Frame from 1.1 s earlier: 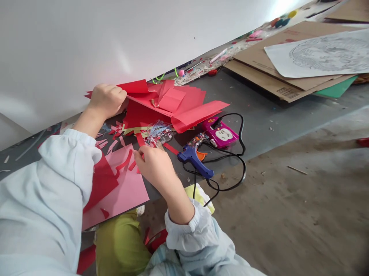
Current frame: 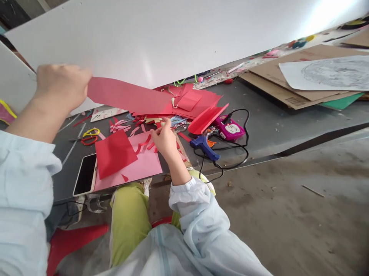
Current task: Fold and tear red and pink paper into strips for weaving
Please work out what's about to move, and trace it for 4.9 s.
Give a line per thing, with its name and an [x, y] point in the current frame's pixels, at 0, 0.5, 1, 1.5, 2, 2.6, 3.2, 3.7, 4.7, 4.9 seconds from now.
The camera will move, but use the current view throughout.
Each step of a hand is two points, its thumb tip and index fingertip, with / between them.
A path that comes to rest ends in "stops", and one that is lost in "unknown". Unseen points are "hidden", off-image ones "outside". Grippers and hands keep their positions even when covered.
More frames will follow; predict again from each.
pink paper sheet: [128, 97] [109, 136] [109, 157] [120, 147] [126, 145] [123, 145] [121, 145] [119, 147] [123, 150] [121, 150]
curved red paper strip: [144, 143] [144, 143] [144, 143] hidden hidden hidden [153, 161] [156, 155] [161, 146] [162, 140]
left hand: [79, 83]/[83, 83] [65, 135]/[74, 130] [71, 140]/[77, 141] [88, 137]/[91, 134] [103, 158]/[107, 153] [111, 172]/[113, 171] [106, 172]/[108, 172] [104, 177]/[106, 176] [114, 179]/[116, 178] [120, 178]/[122, 178]
right hand: [153, 132]/[161, 120] [148, 141]/[143, 137] [126, 174]/[127, 175] [137, 171]/[135, 172] [132, 172]/[131, 174] [125, 166]/[125, 163] [129, 180]/[132, 177] [131, 176]/[134, 177] [158, 147]/[160, 146] [136, 165]/[145, 168]

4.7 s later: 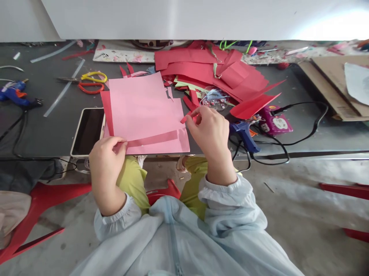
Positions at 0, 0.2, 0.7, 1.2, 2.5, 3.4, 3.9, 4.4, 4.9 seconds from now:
curved red paper strip: [186, 118] [191, 111] stops
left hand: [124, 145]/[125, 144] [131, 144]/[132, 144] [135, 142]/[136, 143] [138, 149]/[140, 149] [138, 155]/[136, 146] [131, 151]/[134, 151] [147, 161]/[145, 146] [154, 167]/[143, 150] [155, 169]/[142, 154]
right hand: [190, 117]/[190, 117] [165, 132]/[169, 138] [148, 157]/[146, 150] [157, 146]/[161, 149] [150, 150]/[148, 144] [146, 147]/[147, 150] [146, 142]/[147, 147] [144, 145]/[148, 148] [144, 146]/[150, 146]

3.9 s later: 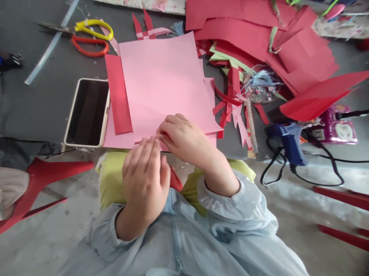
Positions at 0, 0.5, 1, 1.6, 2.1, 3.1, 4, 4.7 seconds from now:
pink paper sheet: [165, 84] [163, 87] [162, 85] [161, 85] [162, 85] [159, 89] stops
left hand: [162, 161]/[162, 142] [166, 165]/[155, 144] [168, 168]/[154, 147] [166, 167]/[152, 147] [168, 169]/[155, 147] [166, 172]/[148, 152] [165, 169]/[149, 151] [150, 168]/[144, 147]
right hand: [160, 133]/[159, 138] [157, 137]/[161, 140] [156, 138]/[163, 139] [155, 137]/[163, 138] [155, 137]/[162, 138] [152, 142]/[157, 143] [152, 142]/[158, 144] [164, 139]/[171, 141]

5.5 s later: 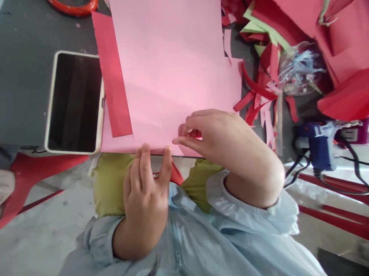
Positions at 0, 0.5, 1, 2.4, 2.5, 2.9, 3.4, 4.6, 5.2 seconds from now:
pink paper sheet: [173, 67] [173, 69] [173, 67] [179, 69] stops
left hand: [160, 172]/[167, 149] [178, 171]/[174, 150] [172, 173]/[161, 150] [163, 166]/[146, 140] [162, 166]/[146, 141] [163, 166]/[161, 143] [170, 167]/[165, 145] [162, 166]/[149, 142] [166, 166]/[162, 140]
right hand: [177, 138]/[184, 142] [179, 136]/[184, 141] [178, 138]/[183, 142] [174, 139]/[182, 146] [174, 139]/[182, 146] [173, 139]/[182, 146] [173, 139]/[182, 146] [173, 138]/[180, 145] [191, 139]/[196, 144]

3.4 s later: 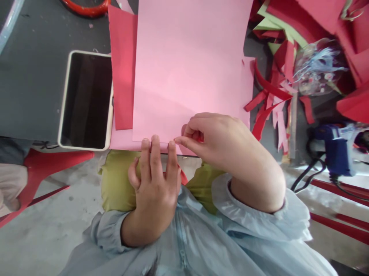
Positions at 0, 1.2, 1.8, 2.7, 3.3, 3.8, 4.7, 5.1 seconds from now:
left hand: [177, 166]/[173, 144] [168, 164]/[156, 139] [173, 165]/[170, 138] [178, 164]/[192, 142] [189, 164]/[192, 139] [194, 164]/[186, 138] [194, 162]/[201, 140] [200, 163]/[201, 138]
right hand: [180, 138]/[190, 144] [180, 137]/[188, 144] [198, 138]/[204, 143] [198, 136]/[204, 141] [216, 136]/[220, 141] [216, 135]/[219, 138] [215, 134]/[220, 140] [227, 138]/[230, 144]

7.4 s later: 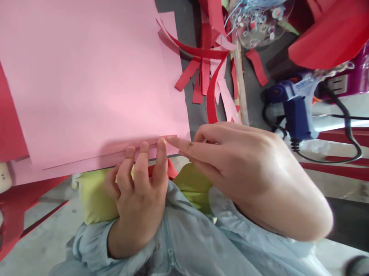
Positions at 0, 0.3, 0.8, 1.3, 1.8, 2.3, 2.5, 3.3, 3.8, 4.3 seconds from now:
pink paper sheet: [89, 75] [89, 74] [91, 74] [87, 74] [86, 73] [85, 75] [84, 77] [77, 78] [81, 69] [78, 61]
left hand: [158, 167]/[165, 143] [159, 165]/[163, 143] [161, 163]/[165, 141] [155, 166]/[156, 142] [147, 181]/[151, 153] [117, 185]/[112, 159] [106, 187]/[97, 161] [95, 188]/[66, 165] [132, 175]/[125, 153] [149, 171]/[149, 147]
right hand: [192, 148]/[176, 145] [204, 152]/[184, 152] [207, 157]/[182, 151] [203, 163]/[182, 153] [170, 166]/[164, 163] [170, 166]/[161, 151] [173, 168]/[162, 149] [174, 170]/[162, 152] [178, 168]/[158, 148] [194, 163]/[171, 147]

